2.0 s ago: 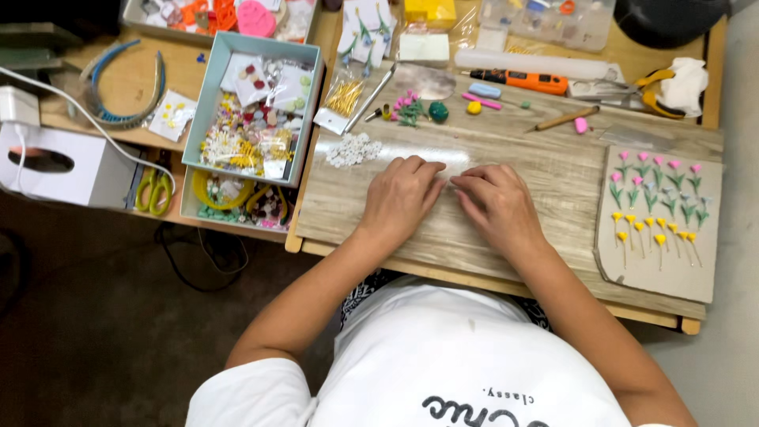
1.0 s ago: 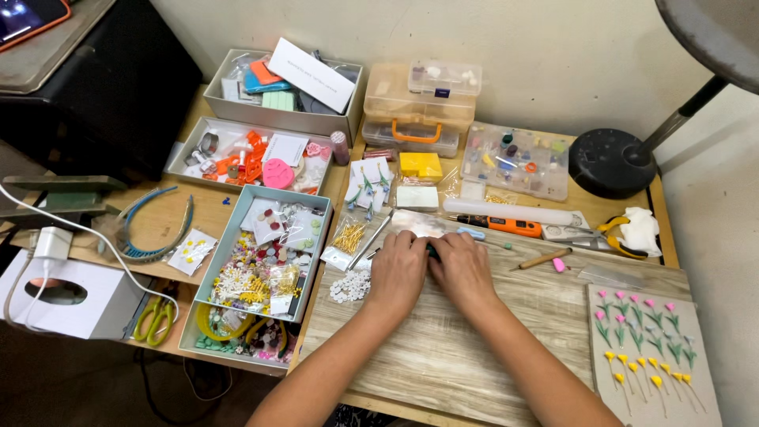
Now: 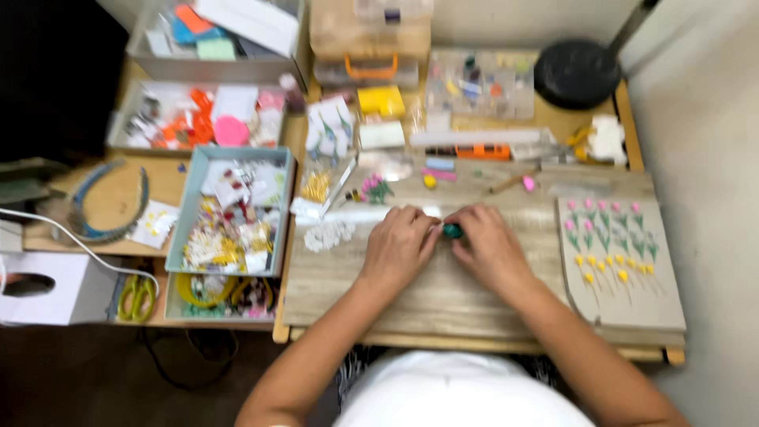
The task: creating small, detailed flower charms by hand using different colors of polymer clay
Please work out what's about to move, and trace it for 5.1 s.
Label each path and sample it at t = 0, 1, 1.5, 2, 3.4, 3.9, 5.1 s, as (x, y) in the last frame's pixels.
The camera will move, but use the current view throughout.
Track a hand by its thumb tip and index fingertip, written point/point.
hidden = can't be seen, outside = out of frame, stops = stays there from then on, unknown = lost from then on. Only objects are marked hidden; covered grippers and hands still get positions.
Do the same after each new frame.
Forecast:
left hand: (436, 233)/(433, 227) (426, 253)/(426, 249) (422, 250)/(420, 248) (417, 250)/(416, 248) (419, 247)/(422, 243) (417, 246)/(423, 243) (418, 251)/(428, 253)
right hand: (455, 244)/(451, 224) (457, 310)/(464, 257) (429, 282)/(436, 221) (426, 272)/(429, 215) (443, 313)/(450, 252) (437, 315)/(448, 248) (403, 268)/(415, 206)

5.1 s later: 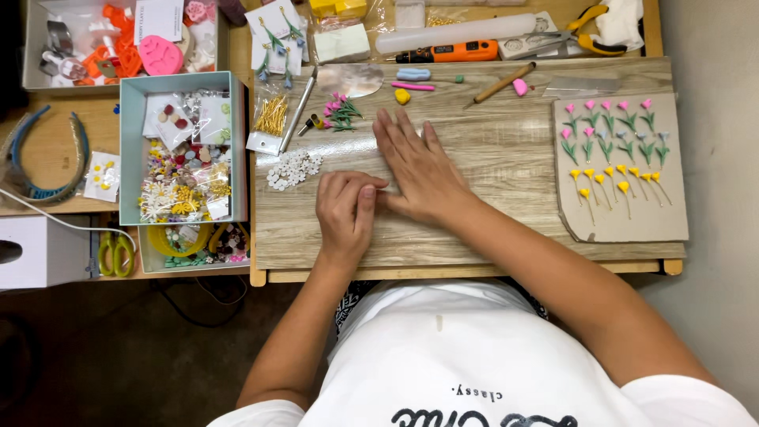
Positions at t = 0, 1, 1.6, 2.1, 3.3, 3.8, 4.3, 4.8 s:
green polymer clay piece: hidden hidden hidden hidden (433, 242) (446, 211) (459, 181) (473, 200)
right hand: (366, 204)/(369, 131) (395, 247)/(391, 174) (367, 207)/(361, 139) (374, 236)/(369, 165) (405, 260)/(398, 193) (366, 204)/(355, 146) (373, 231)/(367, 174) (400, 264)/(383, 214)

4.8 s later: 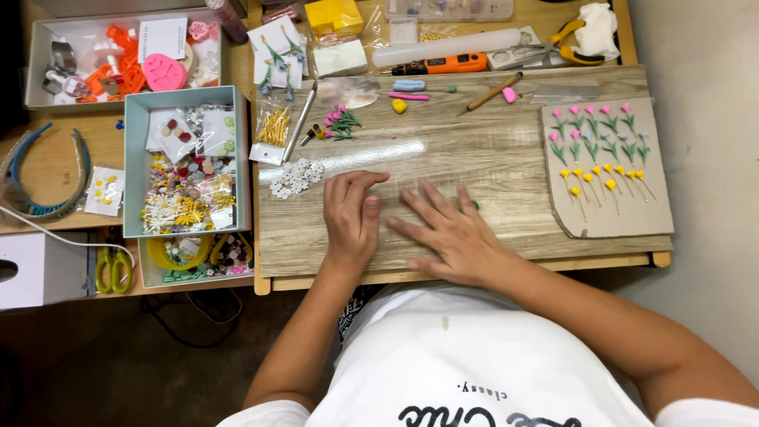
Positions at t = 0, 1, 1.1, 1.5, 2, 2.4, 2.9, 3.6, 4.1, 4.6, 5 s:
green polymer clay piece: (474, 205) (410, 223) (415, 232) (423, 234) (438, 215) (443, 188) (440, 200) (440, 215) (446, 217) stops
left hand: (374, 202)/(388, 180) (375, 196)/(388, 179) (373, 196)/(387, 180) (377, 195)/(391, 181) (435, 242)/(422, 217) (422, 198)/(419, 187) (446, 224)/(428, 193) (436, 221)/(434, 207) (440, 222)/(438, 216) (442, 226)/(431, 198) (432, 219)/(416, 238)
right hand: (406, 269)/(388, 221) (383, 210)/(369, 154) (398, 226)/(386, 165) (414, 223)/(400, 168) (463, 203)/(458, 193) (462, 200)/(456, 188) (447, 211)/(439, 176) (443, 223)/(447, 216) (446, 222)/(458, 227) (456, 221)/(462, 233) (477, 212)/(452, 231)

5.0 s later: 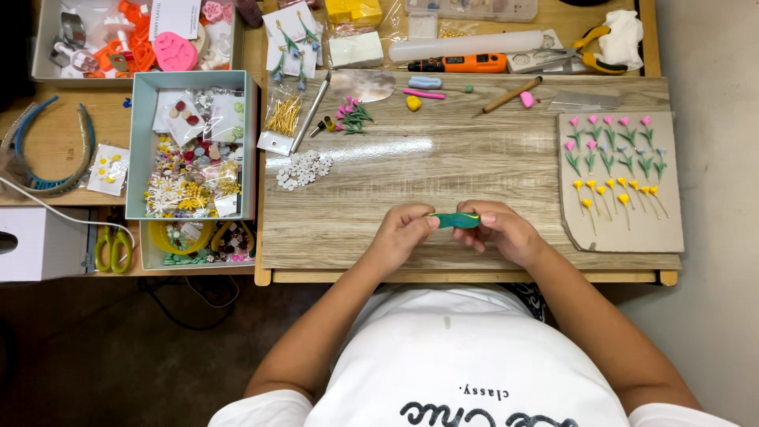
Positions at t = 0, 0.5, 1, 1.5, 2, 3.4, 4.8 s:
green polymer clay piece: (455, 221) (459, 229) (463, 232) (477, 216) (451, 216) (459, 222) (466, 226)
left hand: (441, 218)/(423, 236) (444, 218)/(422, 239) (457, 244)/(443, 239) (470, 235)/(449, 224) (458, 212)/(451, 232) (436, 209)/(448, 243) (454, 212)/(453, 234)
right hand: (487, 215)/(460, 232) (461, 247)/(463, 234) (439, 240)/(467, 243) (457, 208)/(460, 223) (460, 214)/(458, 234) (476, 220)/(460, 238) (452, 253)/(467, 222)

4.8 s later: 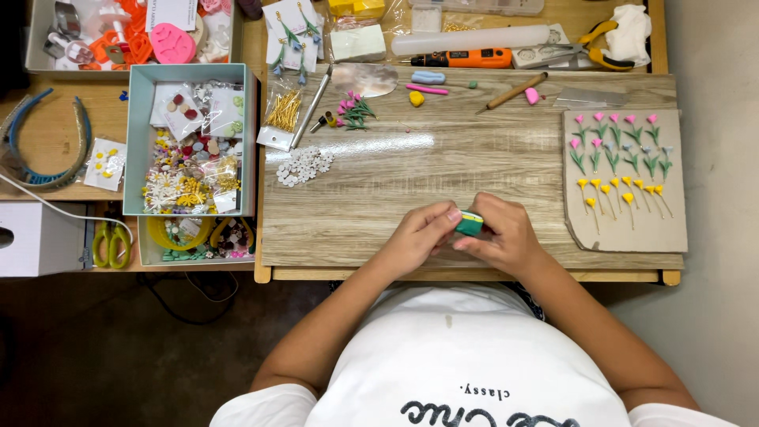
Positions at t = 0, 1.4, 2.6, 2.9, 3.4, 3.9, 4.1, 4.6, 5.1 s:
green polymer clay piece: (468, 224) hidden hidden hidden hidden hidden (498, 216) hidden hidden
left hand: (456, 210)/(455, 233) (397, 185)/(393, 203) (397, 183)/(397, 179) (383, 184)/(390, 169) stops
right hand: (454, 252)/(469, 221) (444, 223)/(438, 182) (437, 267)/(436, 206) (395, 216)/(404, 151) (434, 268)/(439, 200) (416, 264)/(415, 187) (437, 281)/(432, 212) (409, 258)/(407, 183) (384, 214)/(386, 146)

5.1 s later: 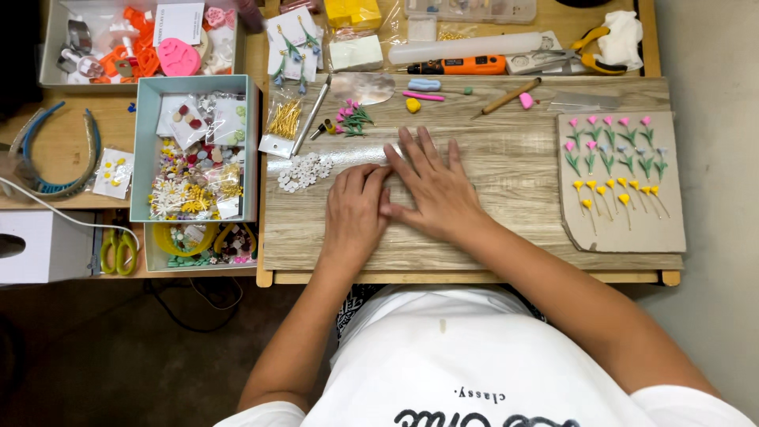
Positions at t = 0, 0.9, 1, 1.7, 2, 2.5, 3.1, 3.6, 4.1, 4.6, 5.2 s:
green polymer clay piece: hidden (477, 192) (447, 246) (443, 237) (447, 234) (465, 247) (458, 243) (431, 234) (446, 239) (469, 242) (468, 239)
right hand: (383, 218)/(385, 152) (393, 240)/(392, 169) (415, 268)/(415, 194) (411, 257)/(413, 179) (418, 247)/(411, 182) (449, 276)/(446, 203) (440, 268)/(442, 189) (407, 228)/(403, 157) (432, 230)/(429, 164) (462, 248)/(473, 184) (462, 246)/(467, 179)

